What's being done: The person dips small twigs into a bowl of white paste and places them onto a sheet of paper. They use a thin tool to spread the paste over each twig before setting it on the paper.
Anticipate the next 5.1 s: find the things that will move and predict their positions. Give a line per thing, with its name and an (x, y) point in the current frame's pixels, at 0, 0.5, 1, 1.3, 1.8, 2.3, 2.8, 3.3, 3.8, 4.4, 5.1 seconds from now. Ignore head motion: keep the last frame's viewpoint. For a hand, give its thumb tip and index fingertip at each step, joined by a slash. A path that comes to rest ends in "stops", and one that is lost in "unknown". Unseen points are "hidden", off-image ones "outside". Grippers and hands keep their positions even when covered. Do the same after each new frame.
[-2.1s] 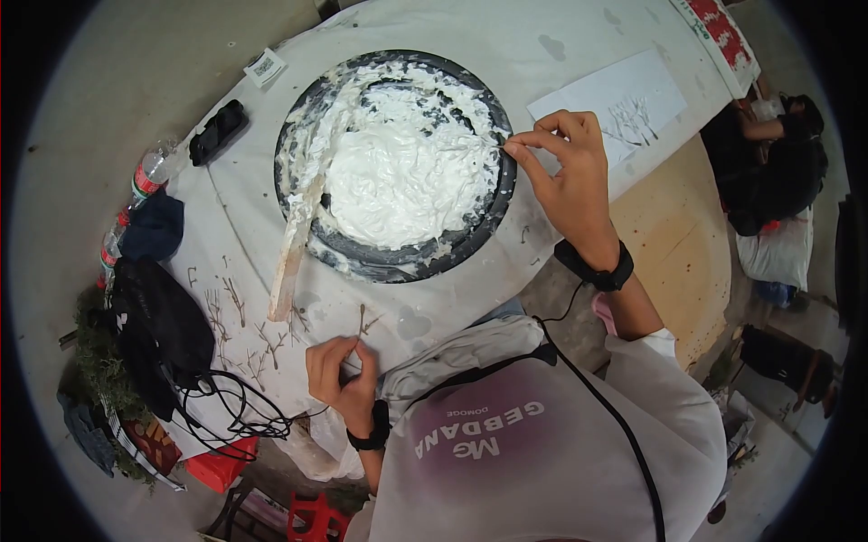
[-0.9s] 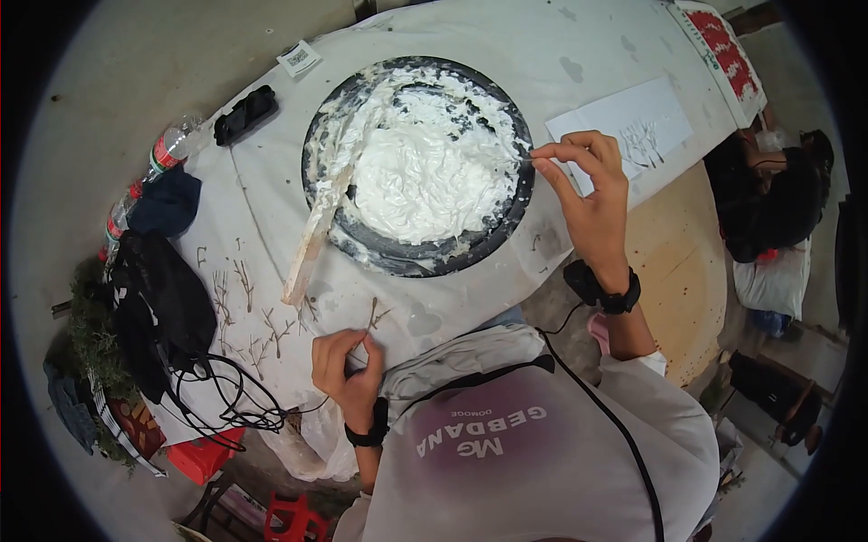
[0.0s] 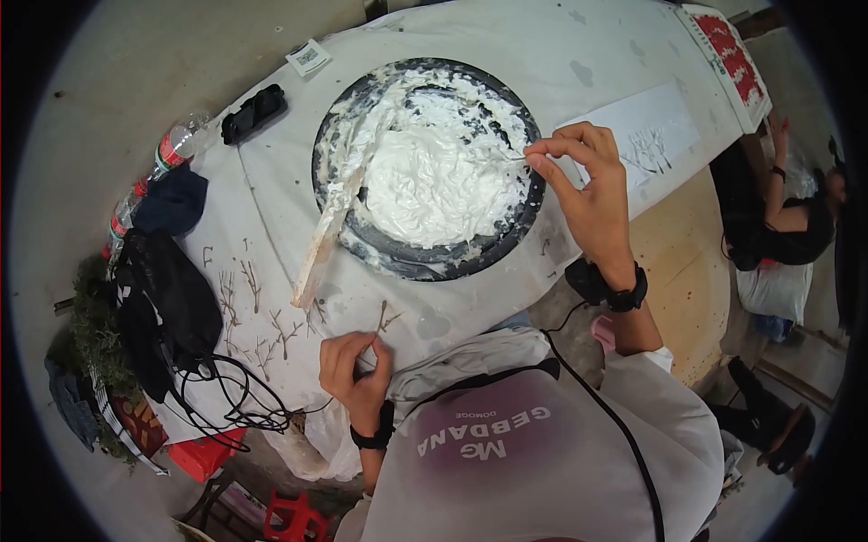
paste-coated branching twig: (499, 156) (506, 153) (520, 161) (539, 161) (561, 163) (520, 174) (502, 138) (371, 120) (337, 171) (384, 133) (315, 170)
left hand: (374, 343)/(370, 338) (372, 340)/(369, 336) (372, 339)/(369, 336) (372, 340)/(370, 337) (361, 344)/(357, 343) (371, 342)/(354, 339) (317, 266)/(288, 264) (322, 260)/(315, 273) (318, 267)/(312, 251) (374, 332)/(346, 286) (429, 333)/(426, 285)
right hand: (534, 164)/(534, 152) (545, 165)/(546, 152) (553, 172)/(557, 156) (576, 177)/(583, 161) (591, 181)/(601, 166) (543, 184)/(549, 168) (532, 156)/(537, 138) (432, 145)/(419, 132) (390, 175)/(368, 165) (421, 178)/(424, 151) (352, 188)/(346, 179)

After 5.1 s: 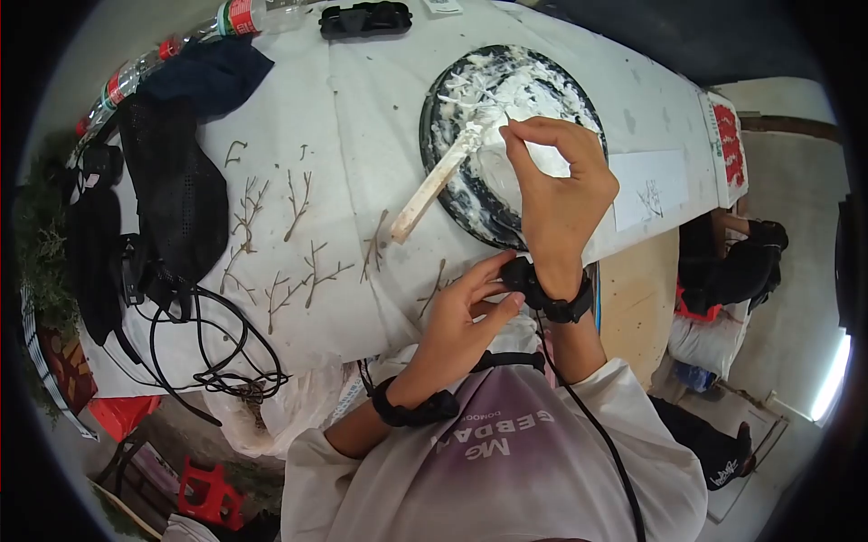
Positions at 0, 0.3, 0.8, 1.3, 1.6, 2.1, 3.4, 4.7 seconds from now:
paste-coated branching twig: (481, 103) (467, 105) (458, 114) (477, 101) (519, 109) (628, 163) (467, 116) hidden
left hand: (519, 296)/(510, 252) (511, 301)/(504, 257) (505, 306)/(501, 260) (512, 312)/(505, 258) (523, 336)/(525, 277) (412, 297)/(404, 294) (378, 301)/(375, 302) (414, 315)/(409, 300)
right hand: (512, 137)/(520, 127) (498, 145)/(502, 133) (491, 156)/(493, 143) (515, 141)/(524, 129) (547, 157)/(555, 144) (639, 199)/(635, 184) (499, 154)/(506, 144) (653, 195)/(651, 186)

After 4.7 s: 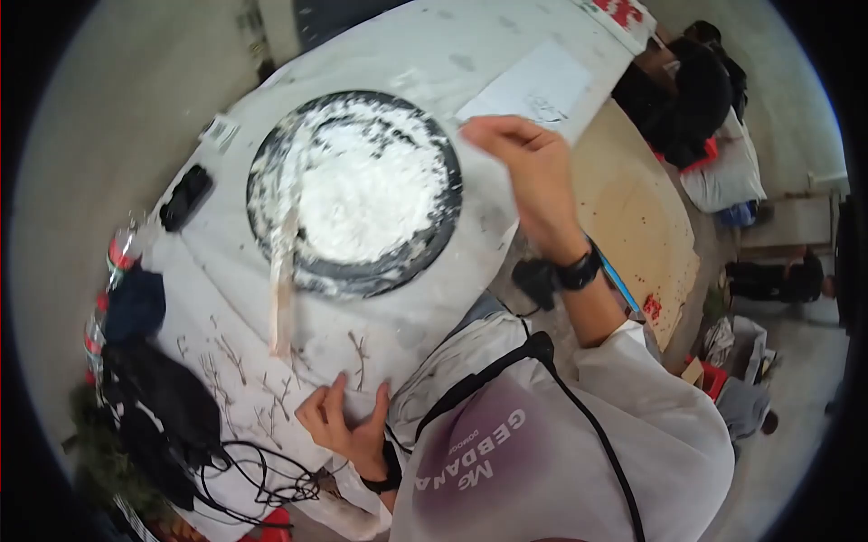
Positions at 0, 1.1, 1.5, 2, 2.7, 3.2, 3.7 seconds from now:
forked brown twig: (359, 358) (397, 333) (416, 317) (443, 255) (405, 230) (393, 231) (394, 230)
left hand: (361, 385)/(341, 380) (378, 370)/(381, 360) (388, 351)/(399, 348) (419, 319)/(413, 303) (394, 351)/(383, 345) (396, 354)/(387, 348) (396, 355)/(388, 356)
right hand: (473, 134)/(470, 125) (472, 255)/(441, 228) (448, 308)/(428, 297) (465, 254)/(455, 240) (431, 231)/(427, 215) (429, 231)/(422, 221) (429, 230)/(421, 223)

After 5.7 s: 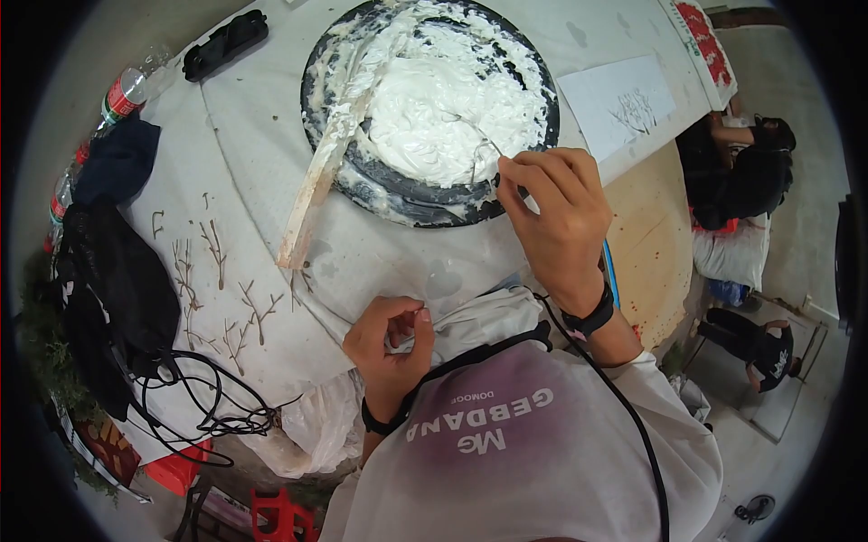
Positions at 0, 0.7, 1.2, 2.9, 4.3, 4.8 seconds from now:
right hand: (513, 176)/(509, 161) (511, 175)/(502, 159) (512, 167)/(500, 152) (510, 203)/(497, 183) (489, 195)/(502, 182) (497, 185)/(508, 176)

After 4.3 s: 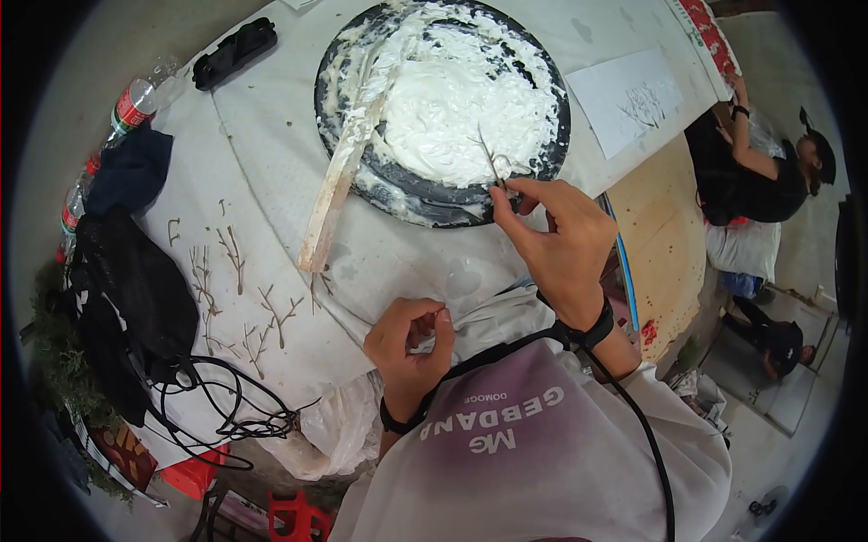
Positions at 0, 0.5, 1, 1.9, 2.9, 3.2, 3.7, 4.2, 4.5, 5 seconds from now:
forked brown twig: (490, 157) (495, 150) (493, 153) (480, 160) (518, 129) (512, 130) (502, 134) (472, 152) (477, 162) (501, 131)
right hand: (505, 194)/(517, 181) (512, 184)/(523, 175) (517, 189)/(520, 174) (529, 201)/(523, 180) (550, 168)/(554, 154) (543, 161)/(548, 149) (529, 167)/(530, 154) (507, 195)/(506, 182) (512, 205)/(510, 192) (535, 166)/(538, 152)

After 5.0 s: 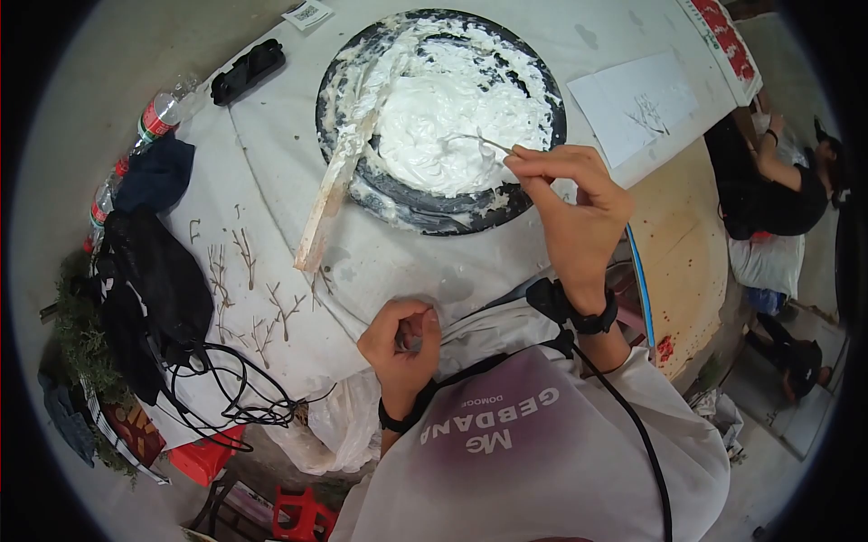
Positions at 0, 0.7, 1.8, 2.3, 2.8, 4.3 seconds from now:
forked brown twig: (481, 142) (525, 157) (519, 128) (532, 126) (522, 125) (408, 49)
right hand: (518, 175)/(517, 161) (557, 185)/(557, 180) (557, 143)/(555, 128) (564, 137)/(564, 127) (555, 147)/(559, 123) (444, 50)/(439, 21)

